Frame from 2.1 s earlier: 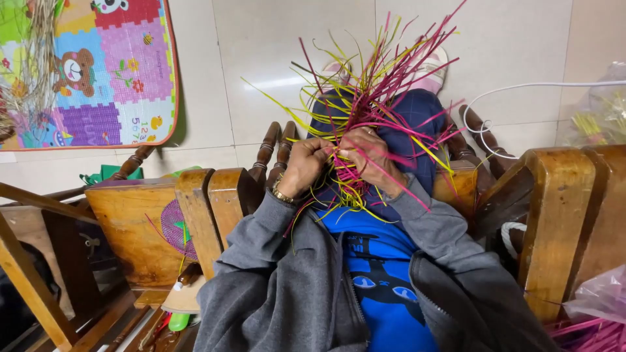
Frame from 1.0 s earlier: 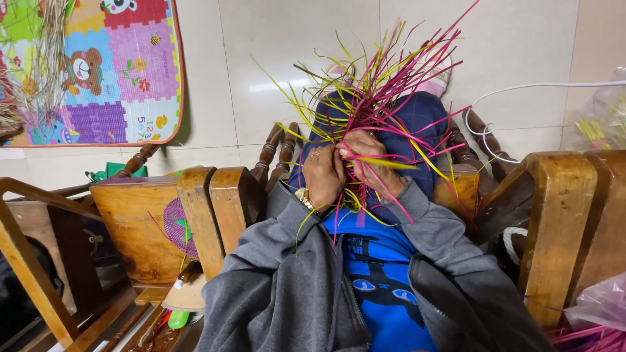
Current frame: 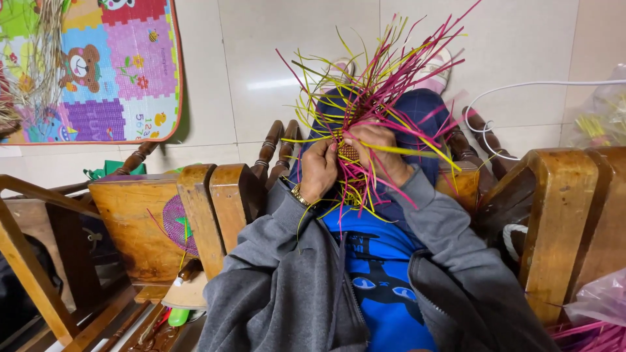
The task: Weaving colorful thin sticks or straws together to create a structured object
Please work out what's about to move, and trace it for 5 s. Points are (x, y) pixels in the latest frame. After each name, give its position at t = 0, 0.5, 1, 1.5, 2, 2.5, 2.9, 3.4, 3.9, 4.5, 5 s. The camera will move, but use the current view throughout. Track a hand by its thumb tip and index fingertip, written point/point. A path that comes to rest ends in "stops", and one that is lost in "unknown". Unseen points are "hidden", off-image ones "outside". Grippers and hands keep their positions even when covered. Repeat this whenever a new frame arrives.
left hand: (334, 143)/(338, 144) (335, 145)/(341, 146) (336, 144)/(339, 141) (335, 146)/(342, 149) (335, 144)/(340, 147) (344, 146)/(343, 146) (344, 141)/(348, 139) (344, 144)/(339, 153) (347, 146)/(347, 145) (332, 143)/(336, 148) (341, 139)/(342, 148)
right hand: (347, 137)/(345, 137) (336, 122)/(336, 125) (342, 140)/(343, 136) (346, 148)/(339, 147) (343, 140)/(345, 131) (353, 139)/(349, 141) (353, 139)/(351, 136) (361, 168)/(346, 179) (352, 144)/(353, 139) (352, 143)/(350, 134) (341, 134)/(341, 132)

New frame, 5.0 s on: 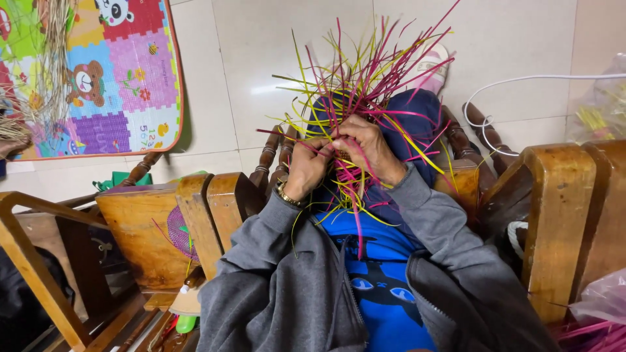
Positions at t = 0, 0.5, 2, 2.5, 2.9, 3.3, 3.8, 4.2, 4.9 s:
pink and yellow straw weaving: (348, 145) (348, 147) (354, 141) (354, 140) (353, 139) (355, 140) (362, 134) (347, 138) (349, 140)
left hand: (334, 144)/(336, 153) (332, 149)/(338, 149) (342, 143)/(339, 147) (341, 147)/(340, 144) (338, 144)/(341, 145) (338, 146)/(336, 151) (347, 131)/(340, 138) (326, 143)/(326, 150) (328, 143)/(332, 147)
right hand: (333, 140)/(333, 138) (333, 139)/(334, 137) (345, 134)/(340, 137) (350, 134)/(347, 137) (346, 142)/(342, 143) (348, 142)/(343, 135) (314, 169)/(312, 171) (344, 143)/(344, 139) (334, 145)/(334, 148)

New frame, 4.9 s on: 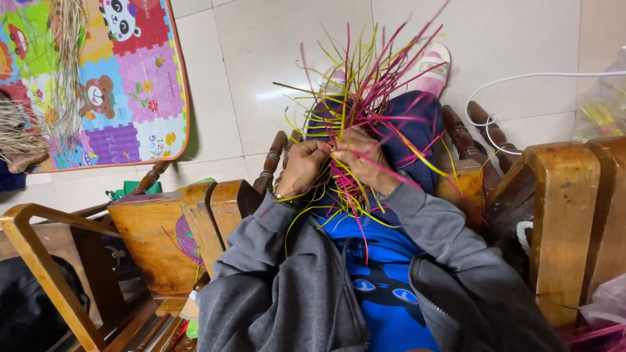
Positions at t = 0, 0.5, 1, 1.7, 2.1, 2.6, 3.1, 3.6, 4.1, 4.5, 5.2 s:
left hand: (327, 148)/(332, 152) (334, 146)/(337, 143) (345, 145)/(344, 147) (345, 148)/(342, 149) (341, 144)/(345, 143) (338, 148)/(340, 149) (346, 146)/(343, 145) (346, 144)/(343, 150) (340, 147)/(340, 137) (342, 147)/(346, 137) (331, 144)/(333, 147)
right hand: (332, 150)/(332, 154) (336, 143)/(336, 141) (346, 138)/(349, 145) (345, 136)/(345, 139) (344, 146)/(347, 144) (343, 150)/(346, 146) (346, 135)/(344, 137) (421, 94)/(432, 96) (346, 141)/(344, 139) (346, 146)/(347, 140) (347, 148)/(343, 139)

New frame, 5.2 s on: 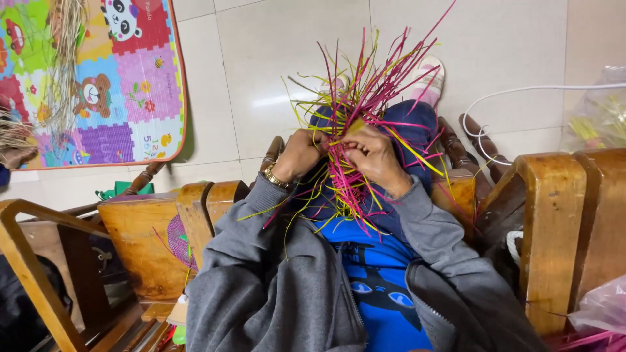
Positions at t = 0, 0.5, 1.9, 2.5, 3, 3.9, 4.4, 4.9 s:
pink and yellow straw weaving: (348, 144) (348, 144) (350, 142) (336, 148) (338, 147) (339, 150) stops
right hand: (345, 151)/(342, 142) (337, 151)/(332, 152) (342, 146)/(337, 146) (326, 156)/(323, 151) (326, 145)/(323, 148) (334, 170)/(329, 176) (332, 151)/(324, 145) (300, 230)/(284, 203)

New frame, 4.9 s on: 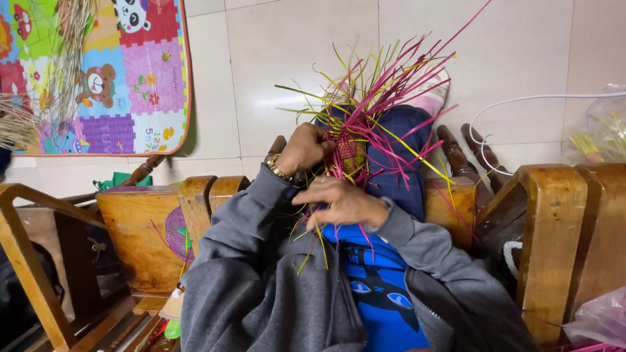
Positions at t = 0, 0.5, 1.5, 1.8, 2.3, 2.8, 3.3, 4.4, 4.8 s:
pink and yellow straw weaving: (349, 153) (343, 152) (345, 148) (358, 141) (344, 167) (342, 160) (340, 160) (348, 147) (350, 144)
left hand: (334, 145)/(332, 150) (324, 149)/(329, 153) (327, 149)/(333, 149) (329, 141)/(336, 148) (325, 164)/(331, 165) (319, 188)/(317, 187) (320, 185)/(317, 185) (330, 152)/(331, 147) (337, 151)/(335, 149)
right hand: (305, 227)/(291, 199) (339, 155)/(332, 144) (331, 156)/(332, 148) (347, 165)/(338, 163) (331, 181)/(332, 173) (320, 183)/(317, 181) (320, 178)/(319, 178) (344, 145)/(339, 142) (345, 147)/(337, 142)

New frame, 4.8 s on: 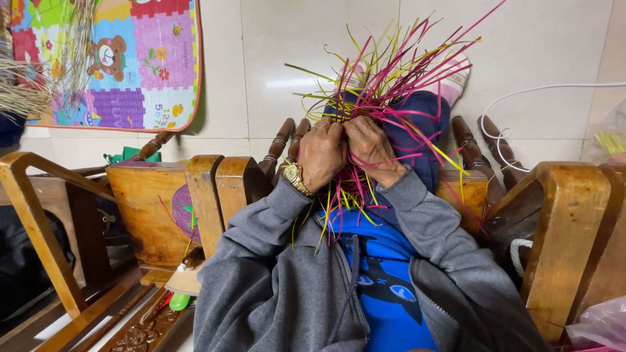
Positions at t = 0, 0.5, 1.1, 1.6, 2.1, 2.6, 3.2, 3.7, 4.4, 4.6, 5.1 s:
left hand: (342, 136)/(339, 134) (337, 131)/(340, 131) (342, 133)/(343, 132) (347, 138)/(346, 135) (340, 130)/(338, 127) (336, 128)/(341, 130) (342, 131)/(344, 129) (343, 125)/(347, 126) (351, 124)/(352, 124) (354, 126)/(352, 126) (348, 126)/(353, 124)
right hand: (350, 132)/(342, 127) (349, 129)/(346, 128) (353, 126)/(345, 123) (352, 130)/(343, 129) (359, 134)/(351, 136) (343, 127)/(336, 116) (346, 119)/(346, 119) (346, 131)/(343, 130) (362, 117)/(356, 120) (367, 107)/(362, 109) (362, 123)/(358, 123)

